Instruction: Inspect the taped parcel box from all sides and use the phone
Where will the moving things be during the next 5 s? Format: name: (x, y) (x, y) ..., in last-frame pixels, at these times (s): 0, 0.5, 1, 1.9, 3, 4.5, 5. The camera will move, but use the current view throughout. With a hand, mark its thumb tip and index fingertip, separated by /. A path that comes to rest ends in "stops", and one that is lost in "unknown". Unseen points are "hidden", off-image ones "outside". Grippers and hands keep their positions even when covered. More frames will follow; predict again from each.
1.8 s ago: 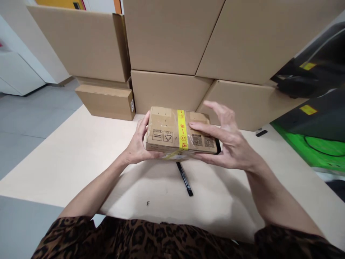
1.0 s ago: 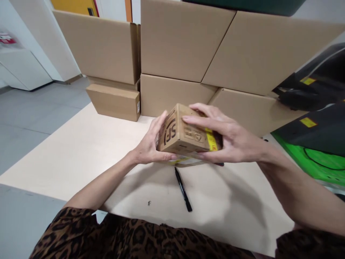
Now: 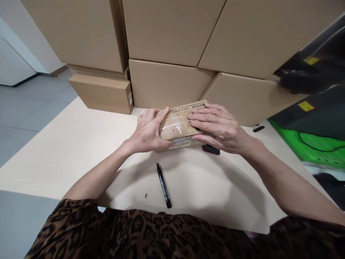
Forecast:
small cardboard parcel with yellow tape: (182, 127) (182, 130) (182, 131) (185, 132) (175, 136) (177, 114) (174, 122)
left hand: (172, 146)/(171, 108) (169, 145)/(156, 106) (170, 146)/(159, 109) (169, 147)/(157, 110) (147, 116)/(147, 109) (152, 114)/(151, 109) (145, 112)/(148, 114)
right hand: (191, 136)/(185, 126) (191, 138)/(183, 130) (172, 145)/(163, 130) (185, 138)/(174, 114) (196, 128)/(195, 109) (197, 121)/(189, 109) (201, 134)/(206, 106)

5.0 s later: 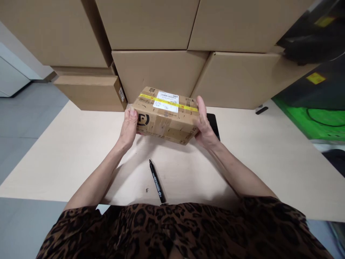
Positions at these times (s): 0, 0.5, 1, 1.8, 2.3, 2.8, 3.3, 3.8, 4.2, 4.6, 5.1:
small cardboard parcel with yellow tape: (165, 115) (166, 117) (171, 119) (164, 113) (147, 110) (151, 109) (165, 109) (171, 99) (184, 100) (188, 108) (189, 106)
left hand: (134, 108)/(139, 109) (142, 113)/(137, 106) (154, 126)/(144, 104) (137, 109)/(141, 115) (125, 106)/(126, 105) unknown
right hand: (193, 125)/(200, 93) (178, 129)/(190, 102) (196, 110)/(195, 101) (183, 121)/(190, 100) (166, 138)/(162, 127) (170, 132)/(178, 110) (182, 118)/(177, 118) (178, 120)/(173, 125) (175, 121)/(175, 123) (162, 143)/(159, 139) (160, 170)/(160, 173)

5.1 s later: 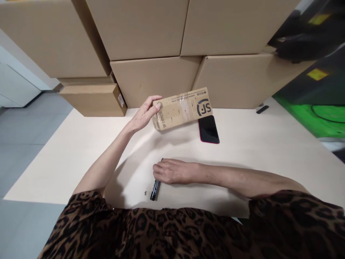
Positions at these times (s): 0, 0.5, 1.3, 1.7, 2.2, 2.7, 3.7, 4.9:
small cardboard parcel with yellow tape: (182, 109) (181, 105) (180, 105) (178, 105) (173, 105) stops
black marker pen: (156, 184) (224, 123) (190, 152) (182, 159) stops
black smartphone with red case: (209, 129) (209, 129) (209, 129) (209, 129) (204, 127) (209, 118) (155, 101) (170, 105)
left hand: (161, 106)/(162, 99) (164, 126)/(162, 92) (166, 121)/(162, 90) (162, 108)/(158, 86) (157, 103)/(144, 87) (183, 130)/(188, 123) (160, 122)/(153, 116) (172, 125)/(169, 113)
right hand: (159, 174)/(160, 176) (200, 123)/(201, 120) (185, 143)/(177, 146) (193, 140)/(188, 133) (198, 132)/(215, 120) (211, 125)/(215, 121) (175, 112)/(172, 104) (175, 115)/(178, 102)

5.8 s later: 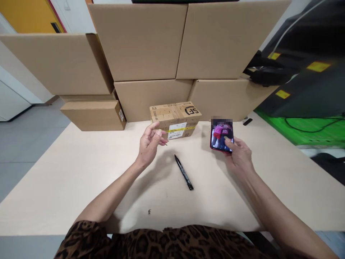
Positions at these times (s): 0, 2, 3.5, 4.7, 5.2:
small cardboard parcel with yellow tape: (175, 120) (174, 119) (162, 137) (162, 137) (164, 140)
black smartphone with red case: (222, 135) (217, 141) stops
right hand: (222, 137)/(229, 137) (200, 115)/(193, 111) (224, 138)/(226, 131) (229, 135)/(232, 128) (191, 133)/(185, 126)

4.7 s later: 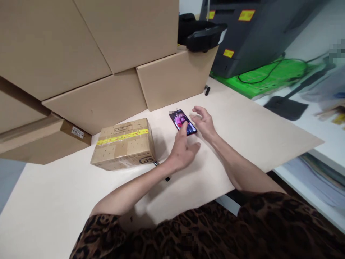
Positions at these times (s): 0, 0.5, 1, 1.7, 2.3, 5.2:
small cardboard parcel with yellow tape: (123, 144) (126, 146) (125, 138) (115, 136) (99, 134) (121, 133)
black marker pen: (161, 170) (161, 170) (161, 170) (161, 170) (155, 130) hidden
left hand: (198, 142)/(191, 121) (97, 140)/(103, 137) (102, 150)/(101, 135) (95, 154)/(87, 142) (83, 152)/(79, 148) (101, 161)/(99, 138)
right hand: (188, 116)/(191, 107) (145, 130)/(146, 122) (137, 129)/(143, 106) (142, 136)/(145, 124) (168, 134)/(165, 129) (139, 118)/(139, 114)

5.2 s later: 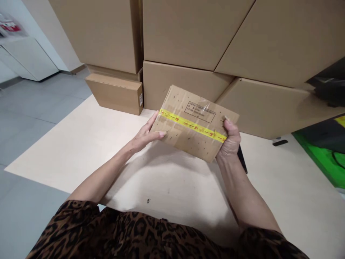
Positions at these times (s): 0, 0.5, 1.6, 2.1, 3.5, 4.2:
small cardboard parcel with yellow tape: (193, 123) (181, 120) (194, 134) (184, 148) (179, 143) (191, 116)
left hand: (161, 134)/(163, 112) (147, 113)/(150, 112) (155, 121)/(169, 123) (161, 131)/(161, 107) (167, 129)/(166, 113) (168, 132)/(166, 116)
right hand: (222, 121)/(220, 116) (218, 119)/(207, 117) (214, 138)/(223, 108) (207, 136)/(206, 114) (195, 129)/(199, 121) (198, 124)/(196, 115)

